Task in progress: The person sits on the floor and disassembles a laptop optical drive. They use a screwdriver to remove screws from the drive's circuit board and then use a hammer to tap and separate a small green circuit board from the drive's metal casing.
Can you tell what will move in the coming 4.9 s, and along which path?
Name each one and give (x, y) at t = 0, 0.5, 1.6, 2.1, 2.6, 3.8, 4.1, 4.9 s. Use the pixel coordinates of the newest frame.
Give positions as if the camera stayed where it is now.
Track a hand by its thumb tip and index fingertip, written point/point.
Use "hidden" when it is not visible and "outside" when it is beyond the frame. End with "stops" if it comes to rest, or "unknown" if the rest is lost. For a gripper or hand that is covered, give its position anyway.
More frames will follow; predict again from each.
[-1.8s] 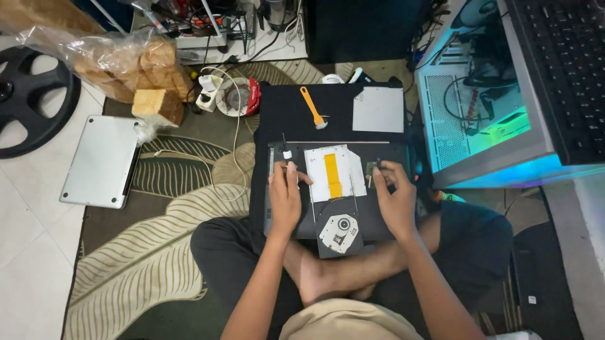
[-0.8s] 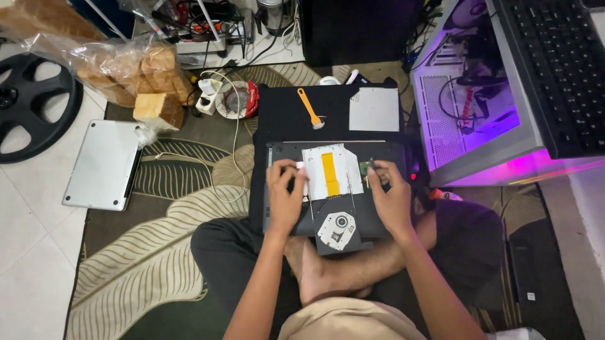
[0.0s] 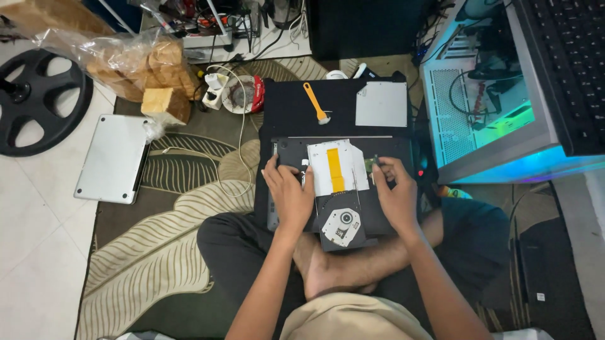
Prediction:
small green circuit board: (371, 167) (368, 169) (372, 169) (371, 170) (372, 169) (377, 165) (385, 166) (422, 133)
left hand: (308, 170)/(297, 175) (312, 189)/(305, 170) (318, 191)/(298, 171) (271, 178)/(289, 173) (288, 206)/(305, 199) (276, 169)/(270, 155) (279, 175)/(273, 156) (280, 173)/(271, 157)
right hand: (377, 168)/(378, 162) (373, 171)/(375, 164) (381, 167)/(378, 167) (379, 169)/(378, 170) (380, 170)/(381, 168) (386, 161)/(383, 161) (374, 165)/(385, 157) (419, 128)/(406, 126)

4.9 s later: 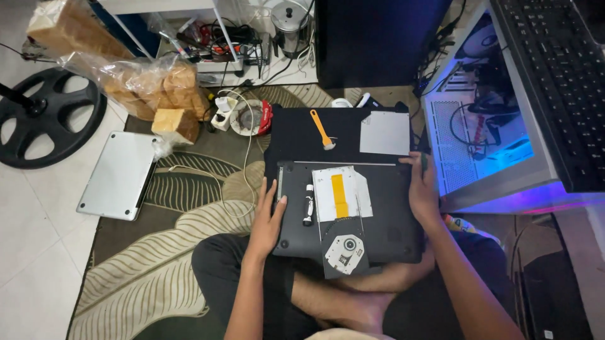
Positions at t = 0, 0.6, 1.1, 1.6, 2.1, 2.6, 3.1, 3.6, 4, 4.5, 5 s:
small green circuit board: (423, 162) (371, 183) (318, 205) (289, 209) (310, 220) (333, 233) (361, 249) (359, 243) (357, 240) (350, 228) (353, 230)
orange-handled brush: (321, 129) (321, 129) (321, 129) (317, 124) (320, 120) (373, 221) (399, 242) (395, 244) (404, 235) (395, 233) (388, 235)
left hand: (284, 197)/(276, 180) (284, 199)/(270, 180) (312, 196)/(333, 184) (295, 203)/(306, 199) (292, 203)/(305, 197) (273, 215)/(288, 201) (356, 231)/(376, 231) (349, 225)/(376, 227) (345, 220)/(373, 216) (334, 209)/(364, 210) (355, 217)/(374, 213)
right hand: (421, 158)/(408, 155) (421, 161)/(414, 156) (323, 216)/(320, 206) (313, 126)/(328, 123) (319, 124)/(324, 123) (369, 221)/(360, 226) (396, 243)/(382, 238) (393, 249)/(388, 244) (399, 232)/(389, 233) (388, 231)/(376, 235) (382, 237)/(373, 237)

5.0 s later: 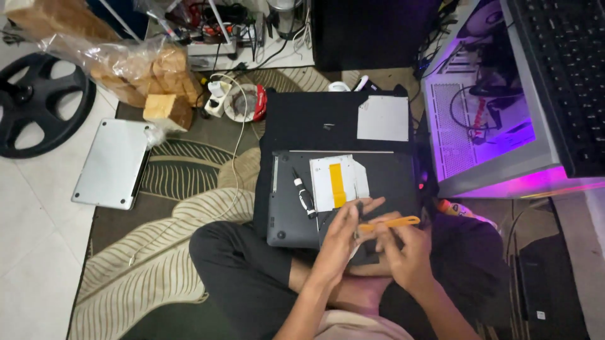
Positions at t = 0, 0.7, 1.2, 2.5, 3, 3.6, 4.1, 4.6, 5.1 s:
small green circuit board: (352, 220) (356, 223) (347, 223) (340, 237) (352, 225) (368, 197) (370, 199) (372, 200) (365, 198)
orange-handled brush: (388, 224) (418, 207) (423, 201) (365, 247) (401, 229) (443, 189) (416, 199) (419, 191) (404, 196)
left hand: (355, 206)/(374, 202) (369, 228)/(370, 212) (363, 222)/(348, 214) (322, 193)/(342, 203) (325, 200)/(344, 204) (360, 211)/(370, 195) (365, 215)/(369, 200) (365, 215)/(370, 201) (356, 213)/(368, 200)
right hand: (381, 226)/(372, 226) (411, 204)/(399, 207) (416, 199)/(405, 197) (361, 248)/(356, 255) (372, 228)/(372, 230) (442, 185)/(424, 194) (403, 199)/(395, 198) (410, 189)/(399, 186) (389, 198)/(383, 199)

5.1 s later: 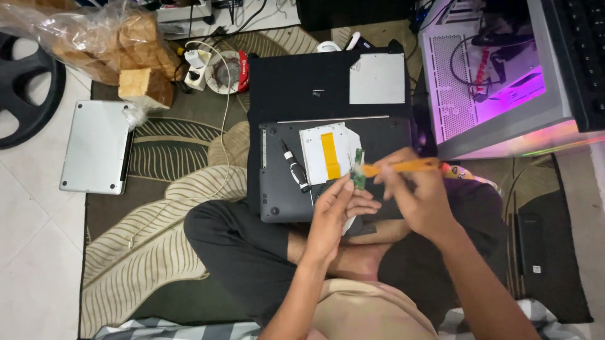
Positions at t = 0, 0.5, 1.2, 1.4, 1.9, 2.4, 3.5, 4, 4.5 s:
small green circuit board: (358, 169) (357, 166) (353, 163) (352, 163) (347, 163) (347, 163) (357, 168) stops
orange-handled brush: (397, 167) (391, 169) (382, 168) (381, 167) (378, 170) (380, 173) (389, 156) (390, 162) (381, 163)
left hand: (348, 185)/(361, 171) (346, 183)/(358, 169) (349, 189)/(349, 170) (349, 187)/(351, 170) (345, 185)/(345, 168) (342, 185)/(342, 168) (354, 186)/(355, 165) (354, 186)/(355, 164) (355, 190)/(354, 172)
right hand: (383, 168)/(376, 170) (377, 169)/(370, 179) (368, 170)/(363, 173) (368, 168)/(362, 171) (366, 174)/(363, 179) (369, 176)/(363, 183) (377, 158)/(370, 160) (377, 161)/(368, 167) (370, 168)/(363, 173)

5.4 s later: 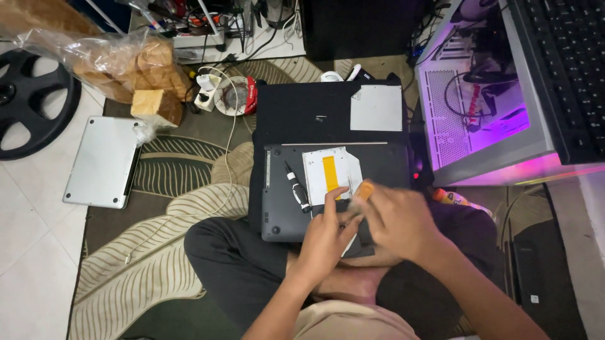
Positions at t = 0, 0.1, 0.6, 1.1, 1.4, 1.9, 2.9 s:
small green circuit board: hidden hidden hidden (335, 170) (300, 110) stops
orange-handled brush: (361, 195) (360, 197) (361, 199) (399, 163) (390, 176) (383, 179) (378, 174)
left hand: (359, 221)/(349, 193) (354, 222)/(348, 190) (354, 219)/(344, 187) (329, 191)/(326, 179) (291, 117)/(289, 114) (292, 110)/(291, 109) (305, 184)/(285, 187)
right hand: (361, 201)/(364, 197) (353, 205)/(361, 210) (352, 202)/(353, 203) (403, 163)/(393, 156) (387, 180)/(380, 169) (367, 186)/(374, 170) (378, 182)/(382, 178)

